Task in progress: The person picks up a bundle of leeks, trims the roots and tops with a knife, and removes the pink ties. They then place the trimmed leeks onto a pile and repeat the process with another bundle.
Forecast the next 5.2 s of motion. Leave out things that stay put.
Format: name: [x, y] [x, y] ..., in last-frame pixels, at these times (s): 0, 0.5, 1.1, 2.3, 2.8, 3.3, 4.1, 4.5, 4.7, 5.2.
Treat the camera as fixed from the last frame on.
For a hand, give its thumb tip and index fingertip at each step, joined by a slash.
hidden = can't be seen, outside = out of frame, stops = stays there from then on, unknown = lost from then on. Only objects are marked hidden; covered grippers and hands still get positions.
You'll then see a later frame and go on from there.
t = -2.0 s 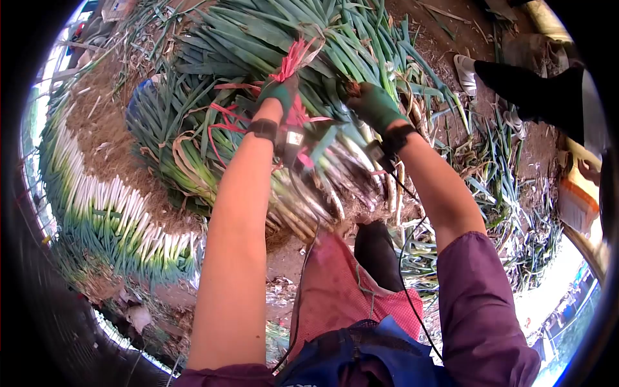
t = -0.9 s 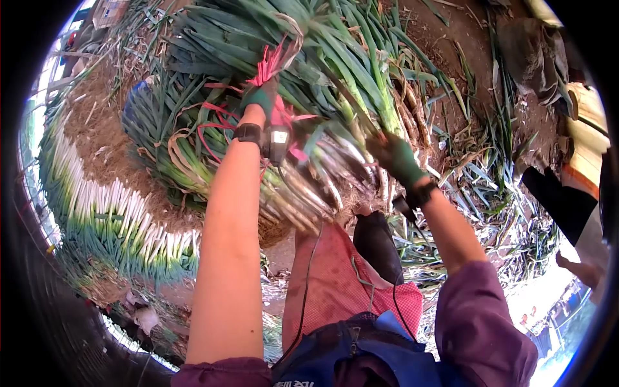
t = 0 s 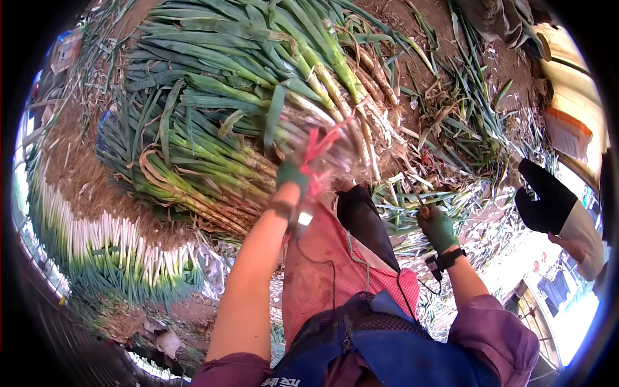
long knife: [408, 181] [390, 160] [414, 201] [309, 241] outside [246, 327] [252, 338] [260, 363] [264, 360] [265, 351]
bunch of pink ties: [311, 160] [340, 129] [332, 144] [197, 352] outside [325, 372] [336, 358] [339, 355] [336, 356] [315, 351]
left hand: [320, 160]/[314, 154] [347, 129]/[340, 121] [340, 142]/[334, 139] [179, 353]/[188, 355] outside [320, 373]/[323, 371] [337, 362]/[342, 360] [337, 356]/[339, 352] [334, 357]/[337, 354] [314, 352]/[317, 349]
right hand: [421, 213]/[427, 213] [398, 187]/[405, 186] [417, 239]/[422, 238] [362, 289]/[370, 294] outside/[260, 386] [289, 327]/[287, 327] [270, 341]/[268, 340] [268, 364]/[268, 362] [273, 361]/[273, 361] [274, 352]/[275, 351]

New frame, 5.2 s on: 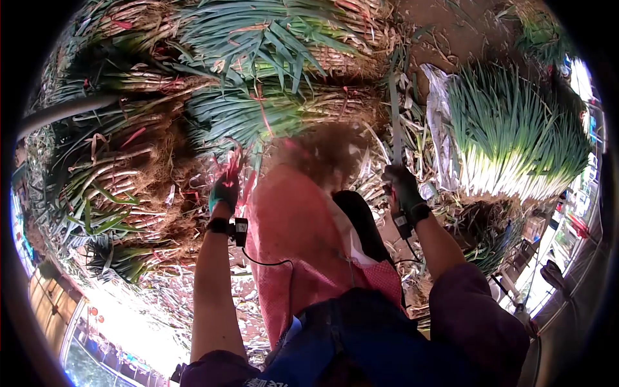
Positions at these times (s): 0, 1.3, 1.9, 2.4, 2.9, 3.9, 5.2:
long knife: [396, 124] [345, 78] [377, 97] [425, 107] [463, 226] [424, 352] [439, 339]
bunch of pink ties: [232, 176] [265, 108] [223, 180] [237, 203] [261, 221] [452, 332] [469, 337]
bundle of leeks: [285, 108] [280, 115] [299, 152] [321, 177] [339, 215] [425, 318] [456, 314]
left hand: [236, 177]/[231, 176] [275, 114]/[274, 114] [240, 178]/[240, 173] [252, 203]/[251, 211] [275, 225]/[272, 231] [451, 330]/[447, 332] [466, 339]/[463, 337]
right hand: [387, 168]/[386, 171] [335, 102]/[336, 102] [371, 151]/[372, 160] [411, 182]/[414, 193] [432, 274]/[426, 279] [407, 362]/[404, 364] [436, 340]/[433, 339]

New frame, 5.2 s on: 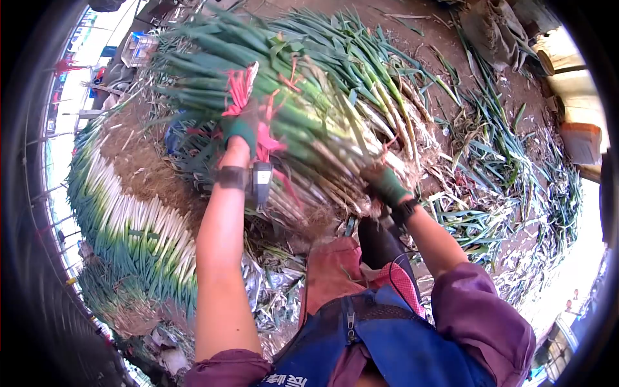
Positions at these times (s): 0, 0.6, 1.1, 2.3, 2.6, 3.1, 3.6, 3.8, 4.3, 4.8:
long knife: [356, 130] [414, 195] [393, 172] [358, 121] [333, 95] [314, 91] [364, 140] [354, 156] [161, 246] outside
bunch of pink ties: [247, 106] [315, 167] [324, 163] [228, 185] [276, 96] [286, 105] [239, 169] [219, 199] [192, 332] outside
bundle of leeks: [285, 111] [306, 115] stops
left hand: [261, 107]/[271, 114] [319, 168]/[316, 169] [353, 163]/[349, 161] [234, 171]/[232, 171] [277, 96]/[270, 91] [287, 110]/[286, 108] [241, 173]/[243, 167] [212, 199]/[215, 197] [177, 320]/[184, 318] outside/[268, 383]
right hand: [364, 174]/[367, 176] [428, 220]/[432, 222] [403, 186]/[407, 188] [376, 154]/[379, 156] [355, 121]/[360, 126] [330, 115]/[332, 119] [384, 188]/[383, 191] [378, 209]/[379, 210] [235, 289]/[228, 277] [270, 386]/[264, 381]

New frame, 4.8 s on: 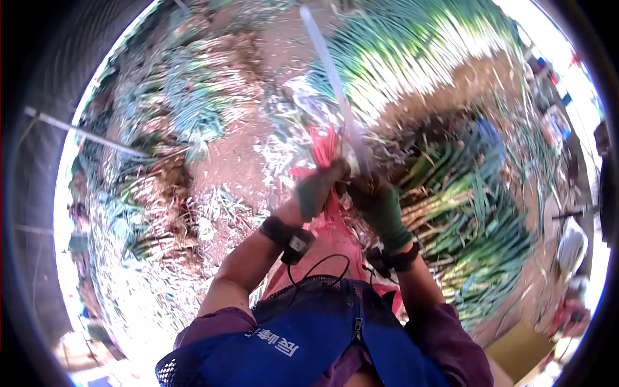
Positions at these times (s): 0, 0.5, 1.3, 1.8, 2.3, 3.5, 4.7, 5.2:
long knife: [336, 89] [189, 106] [109, 159] [113, 150] [116, 130] [199, 94] [233, 68] [236, 65]
bunch of pink ties: [325, 164] [201, 178] [126, 188] [136, 181] [121, 225] [138, 177] [175, 116] [186, 101]
left hand: [340, 166]/[347, 178] [205, 176]/[218, 182] [122, 174]/[129, 175] [134, 173]/[143, 172] [117, 220]/[121, 219] [137, 172]/[139, 175] [170, 117]/[173, 116] [187, 100]/[188, 104]
right hand: [353, 188]/[359, 182] [219, 184]/[224, 182] [135, 178]/[138, 175] [139, 164]/[141, 165] [140, 148]/[138, 151] [199, 111]/[201, 113] [222, 80]/[221, 82] [229, 72]/[230, 75]

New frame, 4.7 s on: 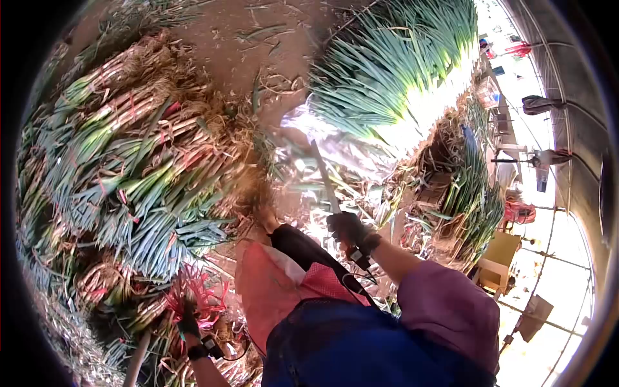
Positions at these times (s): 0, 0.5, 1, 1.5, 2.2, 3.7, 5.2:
long knife: [325, 178] [248, 135] [210, 132] [213, 146] [253, 178] [449, 310] [476, 260]
bunch of pink ties: [192, 298] [161, 246] [165, 219] [169, 218] [174, 268] [432, 306] [489, 221]
bundle of leeks: [198, 218] [198, 218] [200, 200] [206, 197] [227, 243] [378, 288] [461, 209]
left hand: [190, 310]/[183, 300] [162, 244]/[170, 249] [175, 218]/[171, 215] [176, 223]/[173, 214] [183, 277]/[178, 266] [432, 306]/[427, 309] [491, 222]/[487, 217]
right hand: [330, 219]/[330, 223] [255, 162]/[256, 166] [212, 156]/[215, 157] [214, 165]/[214, 166] [264, 210]/[262, 213] [433, 332]/[426, 335] [470, 269]/[468, 270]

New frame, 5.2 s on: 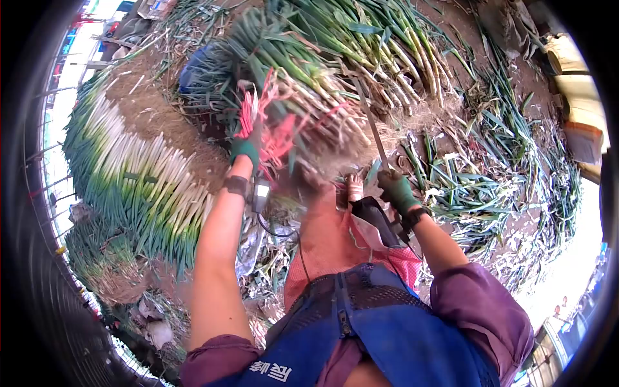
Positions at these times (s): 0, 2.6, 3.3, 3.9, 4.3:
long knife: [372, 126] [284, 73] [268, 53] [298, 86] [316, 122]
bunch of pink ties: [259, 121] [209, 99] [254, 61] [220, 86] [208, 76]
left hand: [257, 122]/[253, 129] [216, 93]/[215, 95] [257, 60]/[256, 60] [222, 85]/[230, 82] [216, 88]/[218, 76]
right hand: [376, 181]/[379, 179] [311, 95]/[315, 102] [274, 66]/[277, 70] [317, 121]/[318, 127] [345, 147]/[351, 146]

